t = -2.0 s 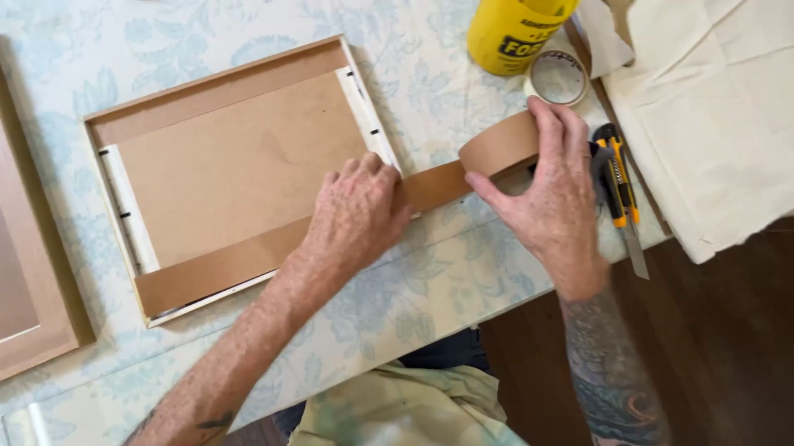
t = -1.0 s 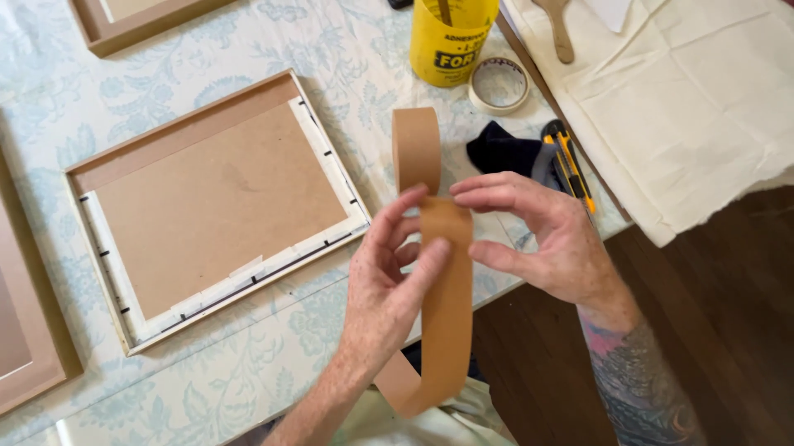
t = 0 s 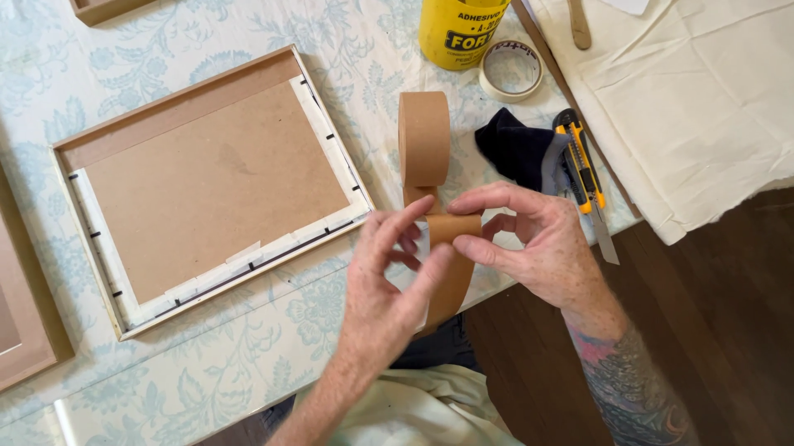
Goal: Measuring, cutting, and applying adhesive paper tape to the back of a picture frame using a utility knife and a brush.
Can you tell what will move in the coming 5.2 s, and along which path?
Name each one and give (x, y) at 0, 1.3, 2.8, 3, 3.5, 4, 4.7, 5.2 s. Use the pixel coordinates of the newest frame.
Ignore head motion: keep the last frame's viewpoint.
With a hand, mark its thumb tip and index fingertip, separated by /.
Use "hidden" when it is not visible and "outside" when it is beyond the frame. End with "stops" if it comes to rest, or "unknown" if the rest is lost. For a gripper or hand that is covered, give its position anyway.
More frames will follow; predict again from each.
strip of brown paper tape: (452, 275) (425, 269) (433, 275) (434, 277) (436, 286) (425, 286) (431, 278) (429, 293)
left hand: (443, 253)/(428, 202) (435, 196)/(423, 172) (433, 206)/(414, 175) (438, 207)/(413, 173) (448, 217)/(419, 176) (437, 215)/(411, 185) (430, 234)/(417, 193) (411, 213)/(411, 211)
right hand: (457, 243)/(454, 210) (458, 175)/(456, 163) (502, 181)/(495, 175) (471, 192)/(461, 175) (434, 194)/(428, 190) (465, 198)/(462, 192) (459, 195)/(460, 188) (440, 221)/(439, 209)

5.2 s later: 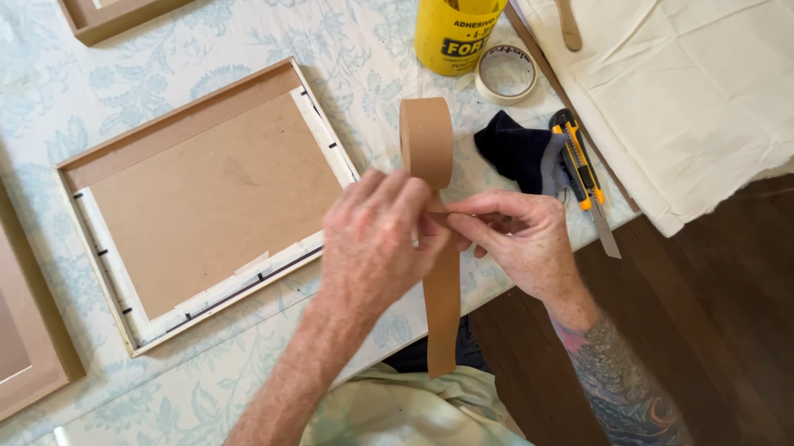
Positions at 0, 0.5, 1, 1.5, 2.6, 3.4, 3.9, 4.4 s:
strip of brown paper tape: (442, 295) (459, 284) (432, 294) (442, 273) (437, 283) (433, 283) (439, 288) (443, 265)
black and yellow utility knife: (578, 166) (578, 166) (578, 166) (585, 159) (599, 176) (585, 155) (588, 159) (670, 124)
left hand: (420, 216)/(420, 215) (453, 230)/(445, 210) (443, 230)/(448, 227) (431, 227)/(416, 197) (419, 209)/(416, 174) (449, 219)/(438, 186) (447, 224)/(437, 195) (454, 173)/(452, 170)
right hand: (449, 223)/(447, 212) (456, 215)/(455, 220) (470, 219)/(467, 224) (573, 190)/(599, 134) (539, 192)/(547, 179) (546, 161)/(544, 151) (544, 163)/(545, 153) (639, 151)/(650, 134)

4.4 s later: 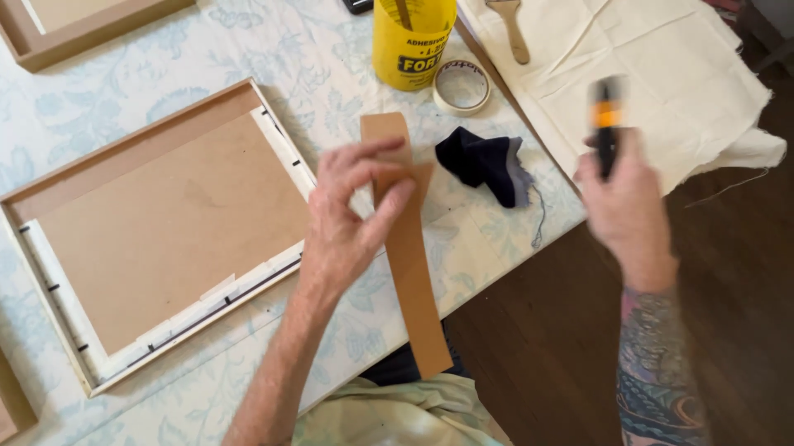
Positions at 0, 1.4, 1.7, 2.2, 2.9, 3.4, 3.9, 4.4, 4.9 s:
roll of brown paper tape: (385, 130) hidden (348, 134) (338, 122) (326, 115) stops
strip of brown paper tape: (413, 275) (399, 174) (362, 192) (288, 360) (328, 368) (328, 368) (328, 368) (328, 368) (303, 346)
black and yellow utility knife: (607, 130) (531, 171) stops
yellow plastic container: (412, 41) (412, 41) (412, 41) (412, 41) (412, 41) (424, 23) (422, 25) (412, 21) (294, 140)
black foam brush with wooden handle: (403, 14) (403, 14) (403, 14) (399, 9) (394, 4) outside (428, 0) outside (345, 311)
left hand: (409, 186)/(408, 184) (333, 75)/(334, 70) (254, 125)/(244, 114) outside/(104, 439) (412, 103)/outside (429, 70)/outside (426, 71)/outside (442, 76)/outside outside
right hand: (583, 156)/(592, 140) (372, 137)/(364, 79) (375, 127)/(345, 81) (347, 107)/(365, 80) (392, 6)/outside outside outside (533, 12)/(534, 1) (365, 281)/(348, 286)

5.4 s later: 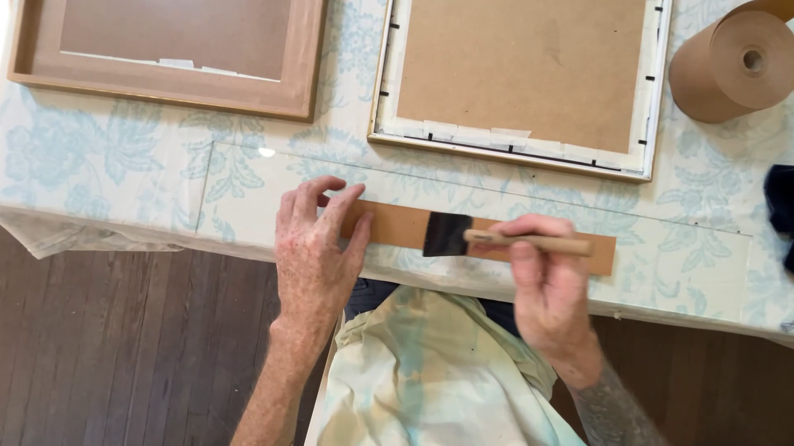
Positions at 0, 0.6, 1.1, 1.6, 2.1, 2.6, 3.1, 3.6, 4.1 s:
strip of brown paper tape: (474, 239) (454, 230) (431, 230) (436, 233) (447, 234) (428, 237) (423, 238) (384, 217) (426, 243)
black foam brush with wooden handle: (496, 239) (465, 234) (613, 260) (769, 288) (521, 254) (694, 276) outside (411, 236) (254, 222)
left hand: (364, 213)/(361, 188) (370, 215)/(369, 216) (370, 221)/(370, 219) (373, 223)/(369, 215) (369, 222)/(367, 217) (359, 226)/(370, 220) (363, 223)/(371, 216) (560, 310)/(527, 258) (557, 311)/(515, 297)
right hand: (520, 244)/(508, 226) (469, 239)/(464, 225) (592, 259)/(583, 250) (738, 275)/(726, 273) (496, 265)/(496, 241) (677, 287)/(661, 274) (772, 279)/(754, 274) (420, 243)/(432, 230) (265, 237)/(278, 214)

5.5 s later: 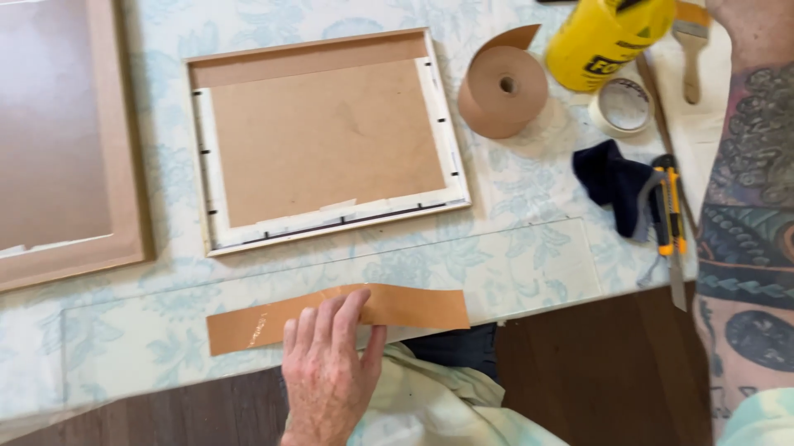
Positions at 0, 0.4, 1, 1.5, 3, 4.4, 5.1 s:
strip of brown paper tape: (337, 306) (327, 306) (338, 304) (339, 282) (338, 219) (328, 227) (343, 218)
left hand: (374, 311)/(363, 292) (364, 306)/(351, 287) (341, 325)/(314, 286) (266, 340)/(218, 311) (232, 236)/(225, 194) (228, 238)/(219, 192) (223, 240)/(214, 190)

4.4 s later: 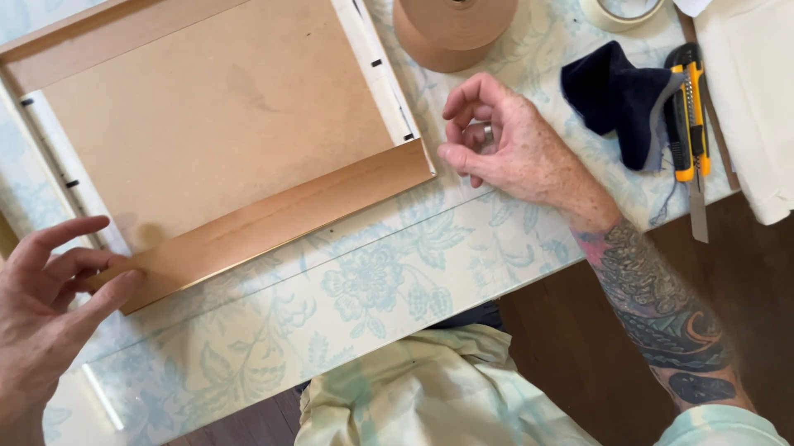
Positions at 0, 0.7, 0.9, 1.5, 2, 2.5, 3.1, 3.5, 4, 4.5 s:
strip of brown paper tape: (267, 224) (269, 224) (271, 222) (276, 223) (315, 203) (324, 196) (296, 217) stops
left hand: (138, 278)/(106, 222) (134, 280)/(101, 220) (135, 278)/(104, 220) (140, 275)/(111, 221) (147, 276)/(120, 226) (148, 284)/(119, 235) (131, 294)/(111, 250) (122, 302)/(107, 251) (129, 297)/(112, 249) (134, 295)/(116, 246)
right hand: (439, 156)/(444, 121) (428, 178)/(438, 131) (436, 174)/(440, 130) (429, 172)/(437, 132) (466, 153)/(479, 107) (488, 138)/(498, 94) (458, 160)/(468, 111) stops

